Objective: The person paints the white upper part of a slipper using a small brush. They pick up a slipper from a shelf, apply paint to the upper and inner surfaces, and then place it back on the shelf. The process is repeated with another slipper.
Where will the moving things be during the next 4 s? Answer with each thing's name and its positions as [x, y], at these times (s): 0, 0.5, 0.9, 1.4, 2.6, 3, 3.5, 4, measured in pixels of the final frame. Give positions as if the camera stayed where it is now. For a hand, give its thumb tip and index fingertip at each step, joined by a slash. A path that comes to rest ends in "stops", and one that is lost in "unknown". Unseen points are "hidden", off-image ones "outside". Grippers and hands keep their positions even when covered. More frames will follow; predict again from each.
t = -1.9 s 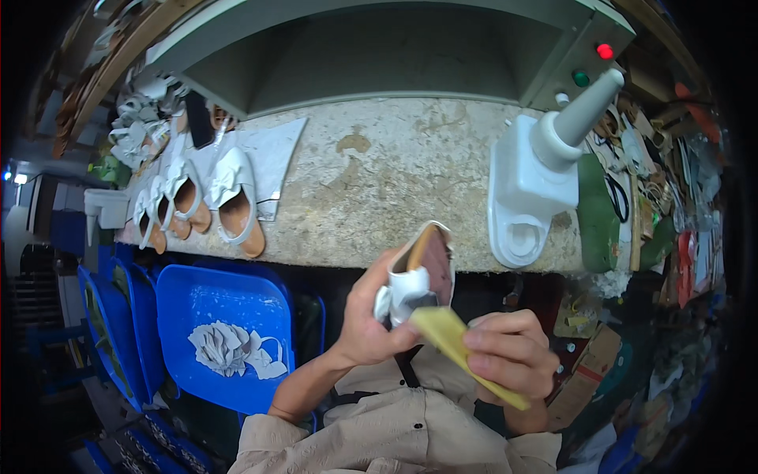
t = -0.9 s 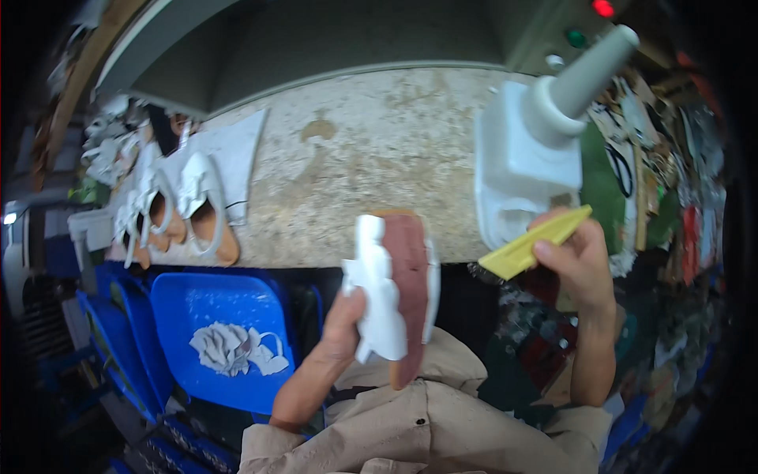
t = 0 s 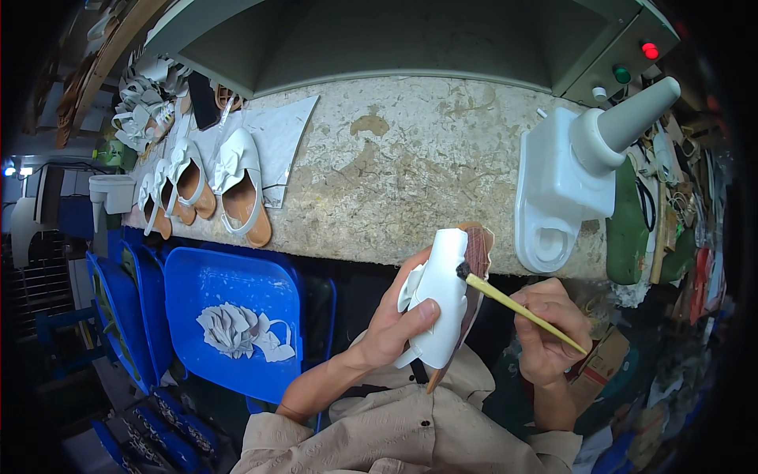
white slipper with bow: [447, 299] [445, 296] [441, 289] [438, 281] [434, 270] stops
small yellow brush: [521, 310] [523, 321] [490, 360] [510, 339] [494, 366] [489, 378] [509, 382] [521, 348]
left hand: [434, 306]/[435, 250] [434, 300]/[437, 248] [430, 289]/[431, 243] [419, 266]/[434, 241] [439, 277]/[436, 246] [444, 277]/[434, 238] [449, 284]/[432, 233] [447, 286]/[434, 234]
right hand: [512, 316]/[530, 305] [509, 330]/[529, 322] [476, 361]/[495, 354] [499, 340]/[519, 330] [485, 369]/[500, 359] [481, 381]/[491, 375] [495, 391]/[502, 382] [518, 353]/[530, 335]

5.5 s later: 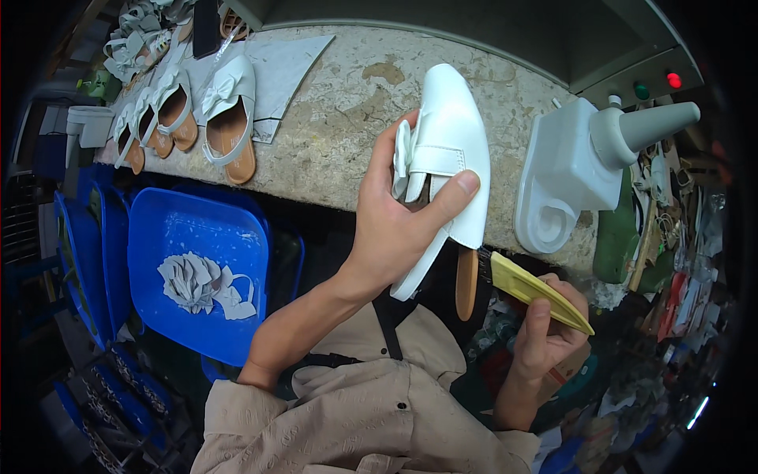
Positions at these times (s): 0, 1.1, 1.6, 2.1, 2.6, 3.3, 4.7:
white slipper with bow: [448, 168] [446, 149] [445, 145] [447, 149] [450, 151] [450, 156] [457, 204]
small yellow brush: [535, 292] [530, 308] [539, 290] [523, 308] [531, 302] [561, 283] [579, 250]
left hand: [471, 181]/[424, 123] [472, 138]/[439, 117] [464, 128]/[431, 117] [457, 126]/[436, 124] [457, 129]/[440, 127] [460, 134]/[454, 135] [467, 224]/[458, 154]
right hand: [532, 307]/[551, 284] [531, 323]/[535, 309] [526, 295]/[543, 279] [522, 318]/[528, 304] [524, 314]/[533, 301] [562, 292]/[576, 264] [569, 247]/[593, 231]

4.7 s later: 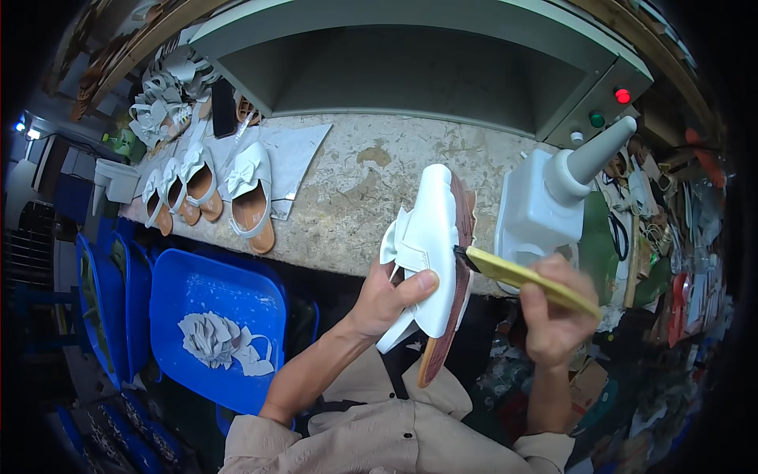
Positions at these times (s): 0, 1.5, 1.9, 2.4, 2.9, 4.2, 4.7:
white slipper with bow: [430, 261] [426, 272] [413, 269] [403, 274] [419, 281] hidden [642, 186]
small yellow brush: [528, 280] [515, 259] [490, 321] [477, 309] [528, 281] [607, 361] [584, 389]
left hand: [434, 275]/[431, 221] [419, 294]/[433, 228] [415, 305]/[412, 251] [415, 325]/[401, 253] [423, 333]/[417, 257] unknown
right hand: [521, 280]/[537, 262] [512, 270]/[516, 247] [483, 314]/[495, 301] [476, 302]/[487, 283] [525, 272]/[541, 253] [608, 344]/[597, 340] [585, 374]/[574, 371]

